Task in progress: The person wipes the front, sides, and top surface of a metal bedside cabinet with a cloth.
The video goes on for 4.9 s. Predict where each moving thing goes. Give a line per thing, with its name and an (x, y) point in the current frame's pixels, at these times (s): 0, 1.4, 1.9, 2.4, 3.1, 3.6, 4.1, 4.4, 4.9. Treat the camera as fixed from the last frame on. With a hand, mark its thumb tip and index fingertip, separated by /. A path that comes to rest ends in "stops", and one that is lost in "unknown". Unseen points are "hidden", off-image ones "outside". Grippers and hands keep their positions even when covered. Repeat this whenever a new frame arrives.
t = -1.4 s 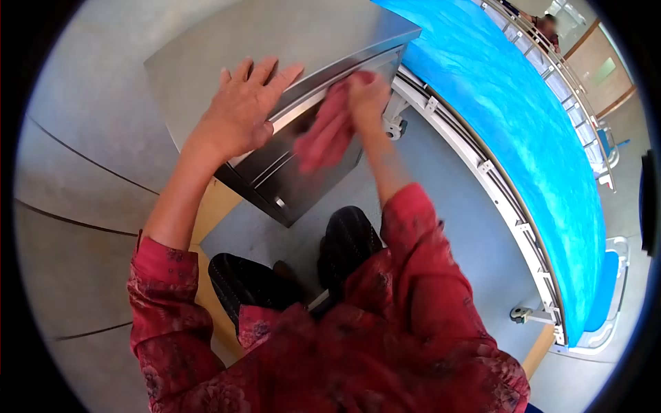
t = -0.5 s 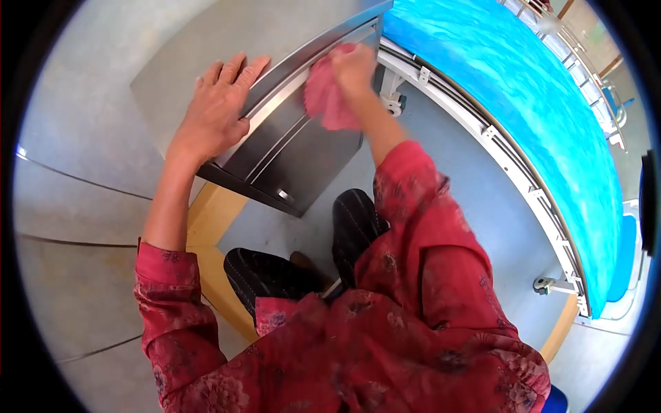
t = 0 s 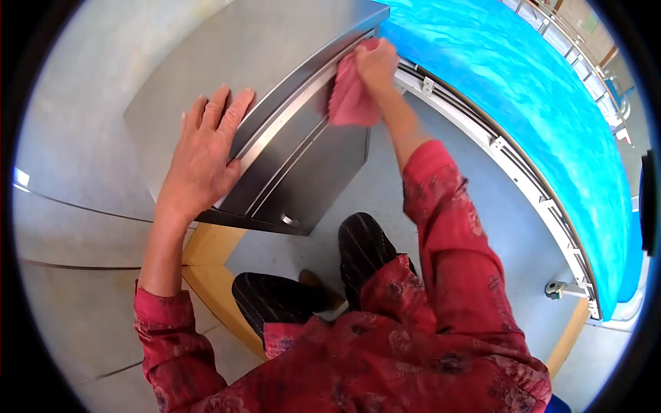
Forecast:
pink cleaning cloth: (351, 91) (320, 112) (339, 100) (271, 194) (357, 107) (359, 104) (275, 199) (341, 123) (324, 119)
right hand: (358, 45)/(375, 44) (331, 67)/(333, 76) (349, 58)/(364, 56) (279, 164)/(286, 156) (374, 67)/(383, 65) (375, 63)/(382, 61) (283, 163)/(286, 148) (353, 87)/(359, 79) (330, 68)/(344, 65)

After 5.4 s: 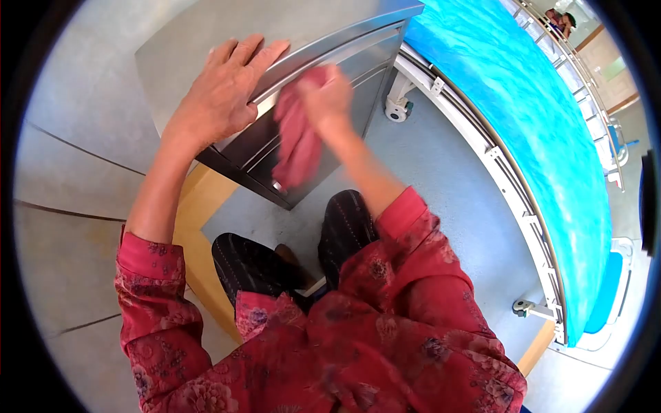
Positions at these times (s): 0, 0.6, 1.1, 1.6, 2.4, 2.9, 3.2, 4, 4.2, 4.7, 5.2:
pink cleaning cloth: (297, 129) (272, 138) (258, 152) (282, 111) (365, 78) (373, 71) (342, 86) (322, 95) (285, 129) (295, 125) (300, 106)
left hand: (240, 99)/(283, 44) (261, 111)/(283, 48) (262, 69)/(271, 44) (263, 64)/(272, 42) (264, 69)/(275, 42) (263, 67)/(276, 41) (264, 67)/(277, 43) (269, 69)/(280, 46) stops
right hand: (299, 81)/(315, 73) (278, 96)/(292, 87) (253, 123)/(266, 106) (290, 89)/(296, 83) (382, 34)/(397, 35) (394, 29)/(401, 39) (355, 46)/(374, 46) (344, 47)/(343, 53) (307, 73)/(312, 77) (315, 71)/(321, 74) (332, 56)/(341, 59)

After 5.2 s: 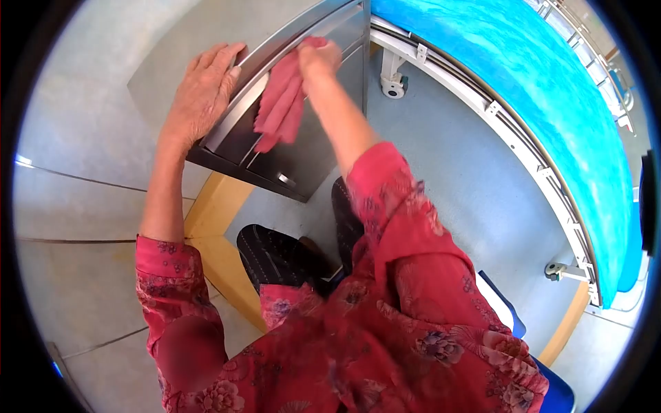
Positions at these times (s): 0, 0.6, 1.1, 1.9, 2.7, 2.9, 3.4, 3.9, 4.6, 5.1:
pink cleaning cloth: (282, 97) (297, 80) (331, 55) (232, 190) (242, 193) (214, 187) (248, 197) (248, 201) (364, 90) (258, 197)
left hand: (233, 69)/(239, 47) (232, 69)/(239, 45) (235, 68)/(243, 44) (228, 92)/(230, 53) (227, 226)/(224, 234) (222, 230)/(221, 239) (221, 227)/(221, 236) (229, 221)/(227, 230) (231, 214)/(229, 224) (238, 210)/(235, 221)
right hand: (300, 44)/(310, 46) (307, 34)/(318, 40) (345, 14)/(359, 17) (220, 145)/(235, 134) (233, 169)/(239, 159) (207, 158)/(213, 145) (247, 161)/(252, 157) (249, 157)/(255, 156) (369, 51)/(379, 51) (264, 166)/(269, 159)

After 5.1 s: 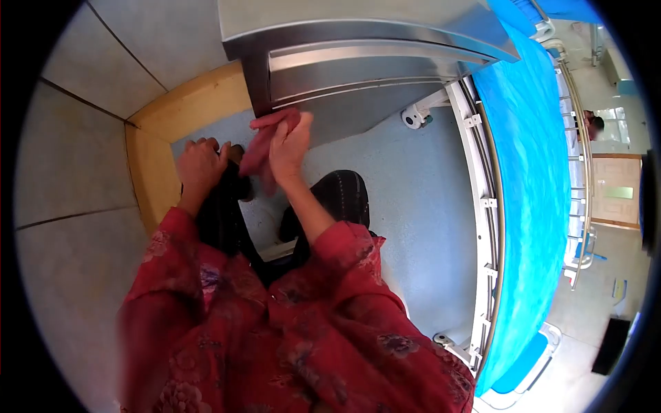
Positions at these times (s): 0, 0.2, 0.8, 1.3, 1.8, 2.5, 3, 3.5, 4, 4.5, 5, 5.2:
pink cleaning cloth: (262, 147) (289, 134) (354, 124) (244, 176) (373, 223) (421, 89) (387, 112) (376, 119) (382, 120) (325, 142) (378, 123) (346, 133)
left hand: (225, 143)/(213, 152) (214, 149)/(205, 156) (214, 142)/(205, 150) (229, 154)/(223, 151) (358, 230)/(374, 202) (489, 73)/(513, 72) (499, 85)/(512, 74) (498, 84)/(511, 68) (496, 80)/(508, 66) (480, 90)/(485, 93) (497, 85)/(507, 79) (499, 82)/(508, 73)
right hand: (292, 119)/(301, 115) (334, 99)/(335, 103) (390, 101)/(390, 101) (257, 150)/(260, 146) (369, 231)/(365, 215) (428, 93)/(427, 96) (402, 104)/(402, 111) (393, 112)/(390, 115) (392, 119)/(400, 119) (344, 134)/(343, 137) (393, 118)/(393, 122) (365, 128)/(365, 131)

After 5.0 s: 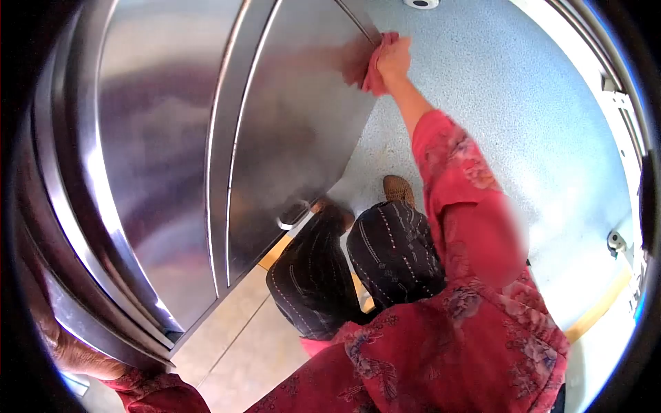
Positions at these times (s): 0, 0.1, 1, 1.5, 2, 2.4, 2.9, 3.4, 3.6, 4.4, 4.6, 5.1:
pink cleaning cloth: (377, 67) (360, 111) (335, 162) (354, 252) (324, 256) (327, 254) (324, 252) (317, 257) stops
right hand: (384, 43)/(392, 44) (372, 85)/(378, 83) (336, 139)/(341, 128) (344, 278)/(331, 263) (337, 270)/(326, 253) (335, 264)/(328, 252) (337, 261)/(328, 249) (330, 265)/(320, 257) (335, 262)/(321, 247) (330, 264)/(319, 256) (332, 262)/(319, 253) (334, 262)/(319, 249)

